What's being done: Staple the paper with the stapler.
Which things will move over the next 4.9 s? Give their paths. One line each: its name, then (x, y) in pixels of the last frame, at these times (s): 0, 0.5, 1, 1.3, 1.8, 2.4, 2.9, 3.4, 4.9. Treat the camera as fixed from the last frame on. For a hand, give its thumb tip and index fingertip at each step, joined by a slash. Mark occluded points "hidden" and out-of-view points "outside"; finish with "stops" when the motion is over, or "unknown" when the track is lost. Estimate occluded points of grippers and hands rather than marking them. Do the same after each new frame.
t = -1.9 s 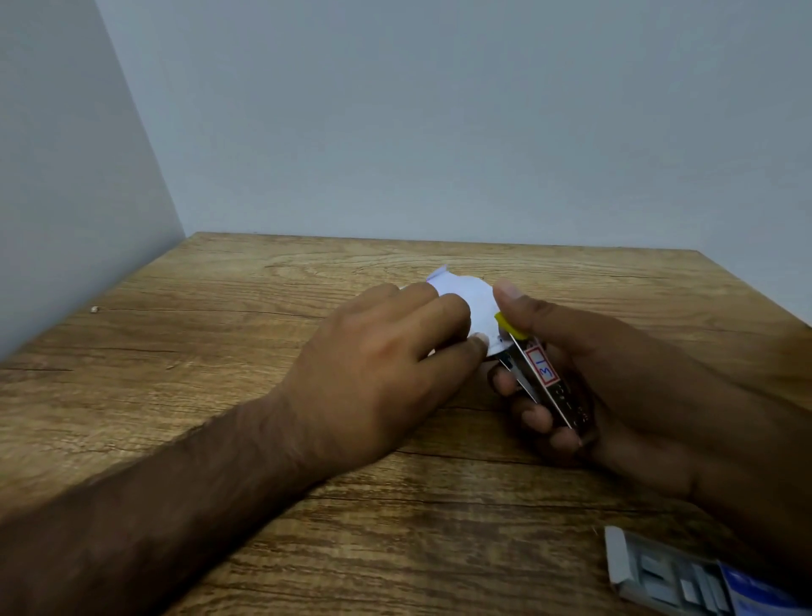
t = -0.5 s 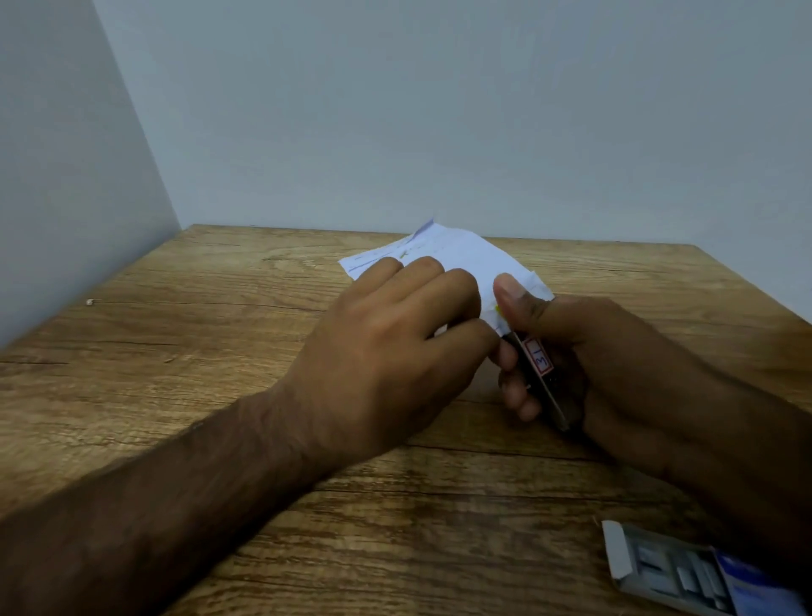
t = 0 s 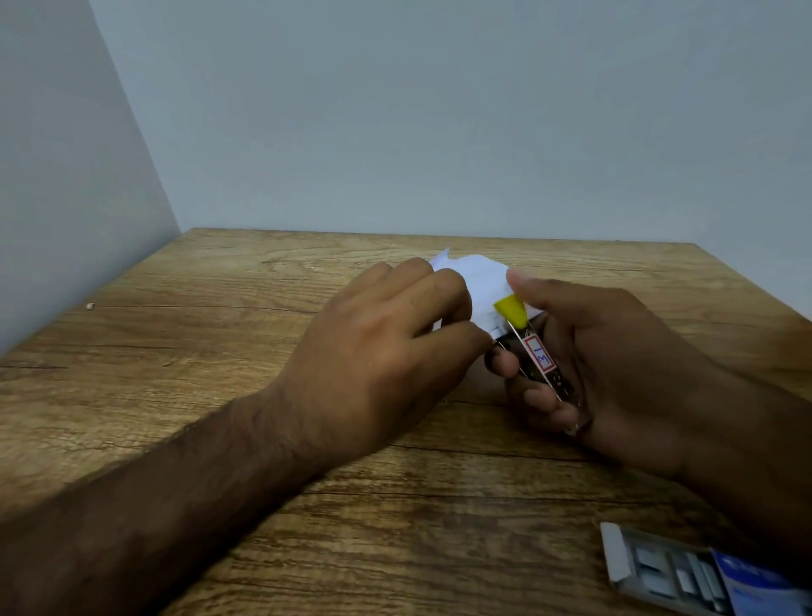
white folded paper: (476, 286) (498, 294) (492, 318) (452, 325) (430, 340) (427, 341) (436, 339) (468, 330) (668, 264)
metal stapler with yellow tips: (537, 361) (562, 376) (545, 384) (500, 425) (483, 454) (464, 488) (470, 435) stops
left hand: (455, 331)/(456, 339) (484, 344)/(486, 340) (447, 335)/(457, 332) (442, 336)/(446, 324) (458, 344)/(464, 328) (455, 345)/(456, 340) (460, 341)/(461, 339) (489, 338)/(493, 341) (718, 309)/(690, 275)
right hand: (503, 275)/(493, 349) (526, 310)/(536, 368) (495, 309)/(508, 380) (449, 466)/(440, 434) unknown

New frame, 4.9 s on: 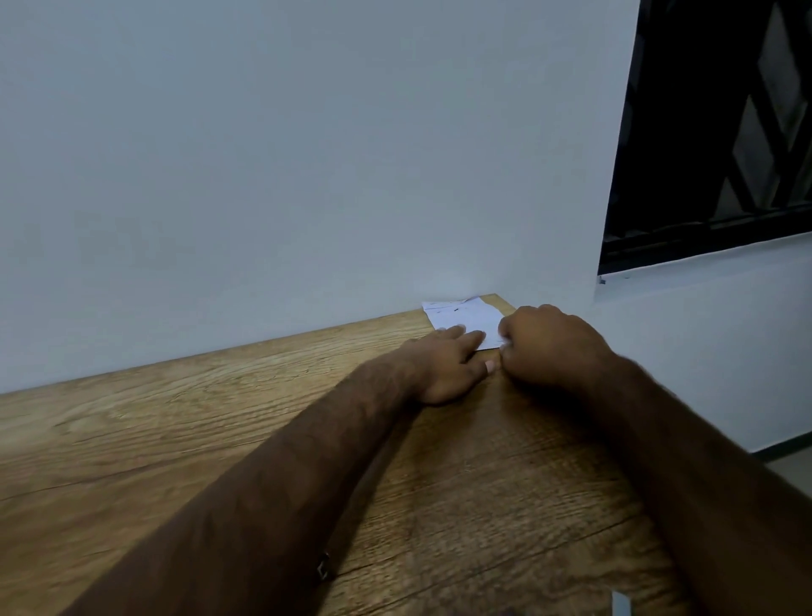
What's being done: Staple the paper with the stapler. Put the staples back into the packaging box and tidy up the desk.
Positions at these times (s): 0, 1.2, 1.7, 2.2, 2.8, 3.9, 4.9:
short strip of staples: hidden outside outside hidden hidden (457, 552) hidden
left hand: (494, 358)/(479, 328) (278, 581)/(318, 503) outside unknown
right hand: (506, 349)/(507, 352) (527, 529)/(485, 497) outside unknown

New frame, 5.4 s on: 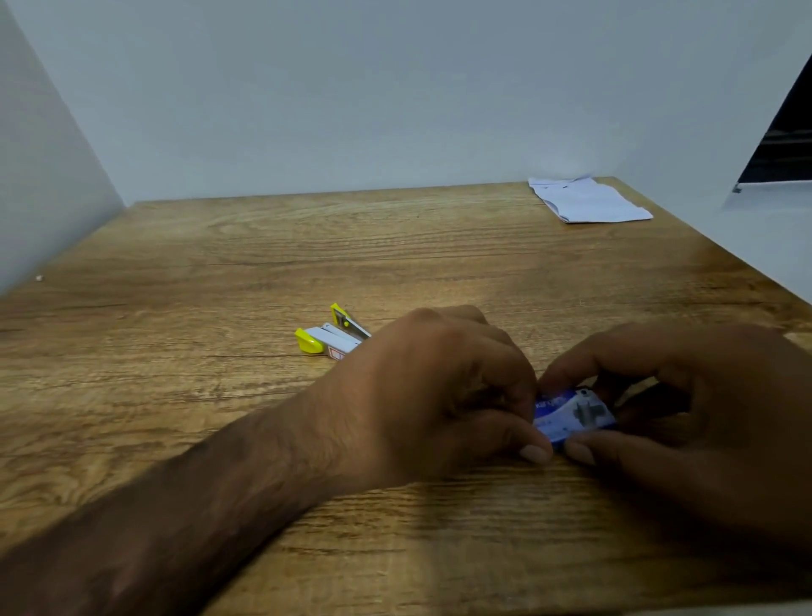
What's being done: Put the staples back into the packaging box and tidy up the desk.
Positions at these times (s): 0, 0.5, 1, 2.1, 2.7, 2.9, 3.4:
metal stapler with yellow tips: (343, 339) (343, 339) (343, 339) (331, 337) (355, 304) (367, 267) (348, 195)
blue staple box: hidden hidden hidden (350, 322) (370, 302) (375, 268) (351, 201)

